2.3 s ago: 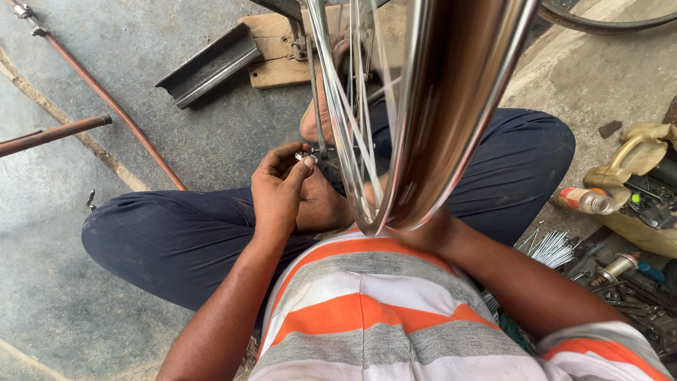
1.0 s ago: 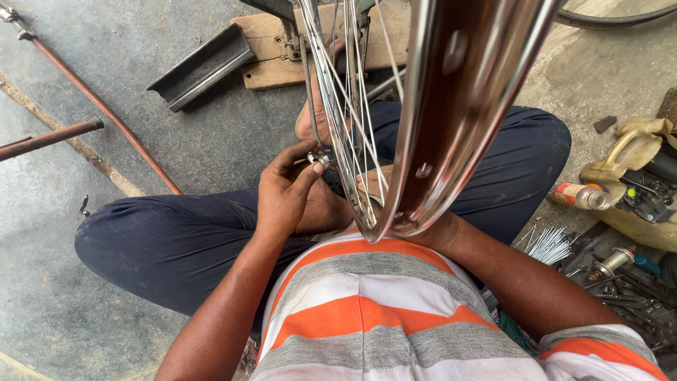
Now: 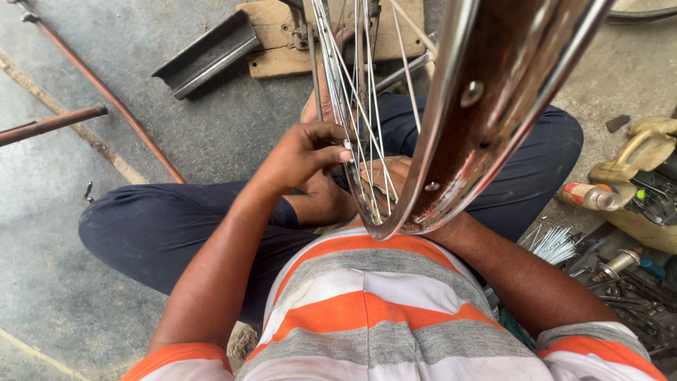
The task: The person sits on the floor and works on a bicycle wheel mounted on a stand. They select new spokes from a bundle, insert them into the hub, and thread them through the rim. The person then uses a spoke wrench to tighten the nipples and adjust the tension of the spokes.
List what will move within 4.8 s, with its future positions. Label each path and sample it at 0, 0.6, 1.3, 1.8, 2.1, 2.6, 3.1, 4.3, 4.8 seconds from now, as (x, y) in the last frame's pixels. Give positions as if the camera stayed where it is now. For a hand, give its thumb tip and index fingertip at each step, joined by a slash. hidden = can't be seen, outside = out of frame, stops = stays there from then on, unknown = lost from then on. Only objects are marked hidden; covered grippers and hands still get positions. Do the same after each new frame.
chrome spoked bicycle wheel: (450, 106) (433, 103) (429, 105) (424, 104) (442, 105) stops
small round metal spoke wrench: (348, 149) (343, 151) (343, 160) (341, 149) (321, 145) (330, 137) (340, 144) (345, 149) (339, 132)
left hand: (348, 155)/(353, 140) (344, 155)/(356, 131) (342, 165)/(356, 148) (348, 156)/(338, 137) (331, 153)/(317, 128) (330, 147)/(327, 119) (337, 155)/(350, 130) (346, 162)/(350, 146) (345, 136)/(333, 126)
right hand: (357, 200)/(356, 177) (363, 206)/(366, 187) (366, 223)/(367, 200) (357, 206)/(356, 186) (364, 220)/(362, 199) (369, 229)/(378, 194) (372, 237)/(380, 202) (376, 243)/(379, 212) (367, 225)/(371, 196)

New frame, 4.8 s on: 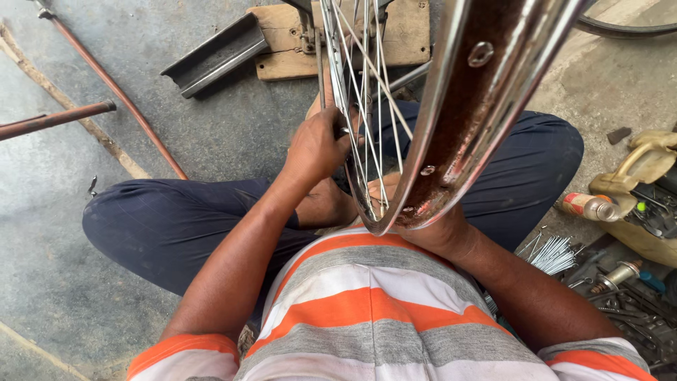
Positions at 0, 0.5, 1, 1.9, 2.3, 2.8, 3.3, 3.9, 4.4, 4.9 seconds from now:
chrome spoked bicycle wheel: (444, 106) (448, 104) (427, 103) (433, 103) (427, 106) (435, 109) (416, 107) (430, 108) (427, 108) (418, 107)
small round metal spoke wrench: (345, 131) (353, 170) (345, 149) (333, 124) (338, 122) (341, 130) (343, 125) (343, 137) (348, 131) hidden
left hand: (350, 136)/(339, 125) (354, 170)/(372, 146) (349, 160)/(343, 143) (329, 122)/(331, 112) (341, 132)/(339, 121) (346, 137)/(341, 124) (333, 123)/(343, 110) (343, 141)/(344, 133) (349, 139)/(345, 125) (347, 133)/(329, 99)
right hand: (371, 222)/(376, 193) (392, 235)/(399, 210) (374, 224)/(366, 194) (367, 224)/(367, 193) (375, 213)/(370, 190) (366, 215)/(373, 211) (371, 216)/(371, 193) (384, 222)/(385, 205) (380, 222)/(387, 200) (370, 221)/(376, 197)

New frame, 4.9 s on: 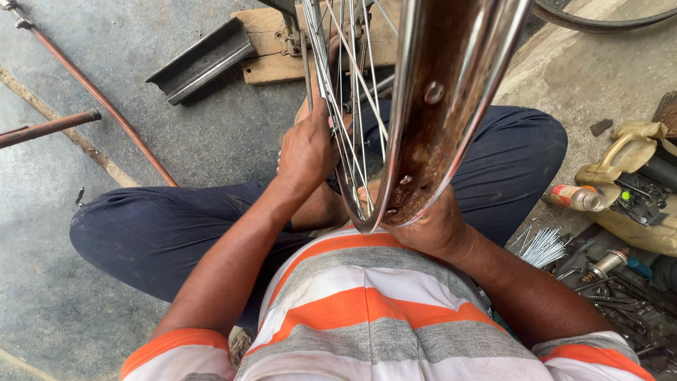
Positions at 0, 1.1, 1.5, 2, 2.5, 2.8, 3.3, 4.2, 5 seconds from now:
chrome spoked bicycle wheel: (408, 106) (422, 104) (416, 104) (416, 106) (427, 106) (418, 107) (431, 108) (416, 107) (401, 108)
small round metal spoke wrench: hidden hidden (338, 150) (341, 150) (317, 143) (331, 134) (340, 150) (340, 152) (329, 141)
left hand: (340, 133)/(321, 100) (342, 135)/(328, 124) (341, 158)/(353, 140) (346, 162)/(342, 143) (327, 152)/(312, 126) (332, 144)/(332, 122) (338, 152)/(348, 144) (342, 160)/(356, 133) (343, 150)/(331, 137)
right hand: (363, 220)/(369, 196) (368, 221)/(378, 196) (365, 224)/(374, 193) (365, 209)/(365, 186) (368, 218)/(370, 190) (376, 221)/(384, 207) (385, 227)/(389, 211) (379, 235)/(384, 209) (364, 208)/(359, 192)

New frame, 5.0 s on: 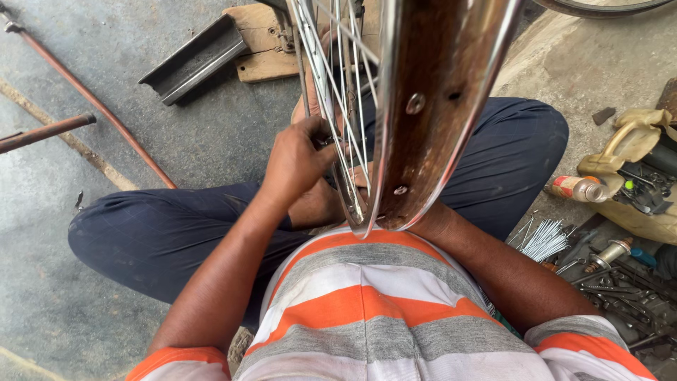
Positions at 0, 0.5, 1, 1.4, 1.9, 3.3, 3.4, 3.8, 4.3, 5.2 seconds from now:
chrome spoked bicycle wheel: (400, 106) (400, 107) (419, 110) (408, 108) (418, 103) (440, 107) (435, 107) (429, 107) (417, 106) (419, 105)
small round metal spoke wrench: (328, 140) (326, 132) (347, 185) (336, 145) (338, 152) (340, 130) (338, 133) (337, 135) (337, 125) (334, 132)
left hand: (342, 149)/(330, 135) (340, 141)/(327, 128) (339, 185)/(357, 169) (342, 159)/(339, 134) (340, 161)/(336, 145) (345, 143)/(335, 120) (353, 146)/(335, 127) (346, 140)/(337, 127) (332, 137)/(349, 122) (331, 136)/(337, 128)
right hand: (363, 207)/(359, 191) (357, 209)/(356, 189) (374, 230)/(376, 205) (362, 202)/(356, 187) (356, 210)/(360, 205) (356, 198)/(360, 202) (355, 201)/(362, 206) (356, 202)/(360, 205) (361, 196)/(353, 189) (371, 217)/(376, 192)

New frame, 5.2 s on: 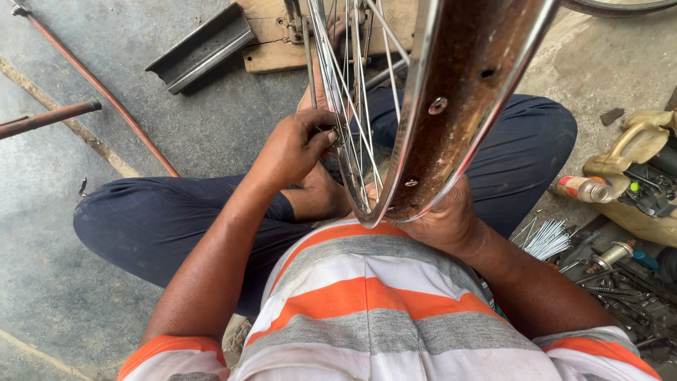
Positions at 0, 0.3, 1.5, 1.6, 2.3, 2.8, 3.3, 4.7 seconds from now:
small round metal spoke wrench: (335, 132) (337, 134) (340, 143) (341, 134) (350, 180) (345, 154) (330, 128) (329, 115)
left hand: (332, 136)/(338, 128) (341, 137)/(339, 128) (345, 153)/(348, 134) (347, 144)/(336, 127) (340, 182)/(367, 167) (346, 165)/(341, 142) (332, 137)/(329, 119) (332, 120)/(323, 102)
right hand: (373, 219)/(379, 193) (372, 220)/(382, 193) (377, 228)/(388, 199) (374, 220)/(389, 190) (371, 228)/(383, 199) (366, 195)/(358, 193) (366, 214)/(361, 190) (368, 213)/(368, 190)

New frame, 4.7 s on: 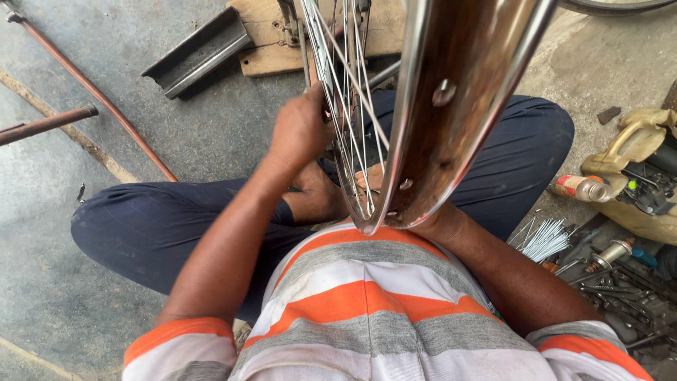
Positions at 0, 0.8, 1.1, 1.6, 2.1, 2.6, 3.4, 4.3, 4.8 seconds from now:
chrome spoked bicycle wheel: (415, 106) (407, 108) (403, 107) (421, 106) (410, 105) (412, 104) (400, 91) (287, 81) outside
small round metal spoke wrench: (327, 114) (332, 126) (336, 138) (345, 163) (337, 119) hidden hidden hidden hidden
left hand: (331, 119)/(321, 102) (332, 134)/(326, 117) (334, 122)/(320, 109) (339, 166)/(356, 150) (341, 123)/(335, 110) (344, 123)/(332, 115) (313, 149)/(305, 130) (305, 132)/(323, 132) (291, 129)/(309, 129)
right hand: (367, 212)/(366, 189) (364, 213)/(364, 188) (365, 206)/(367, 184) (378, 233)/(386, 210) (373, 205)/(369, 188) (376, 200)/(368, 178) (339, 138)/(337, 122) outside (367, 123)/(339, 104)

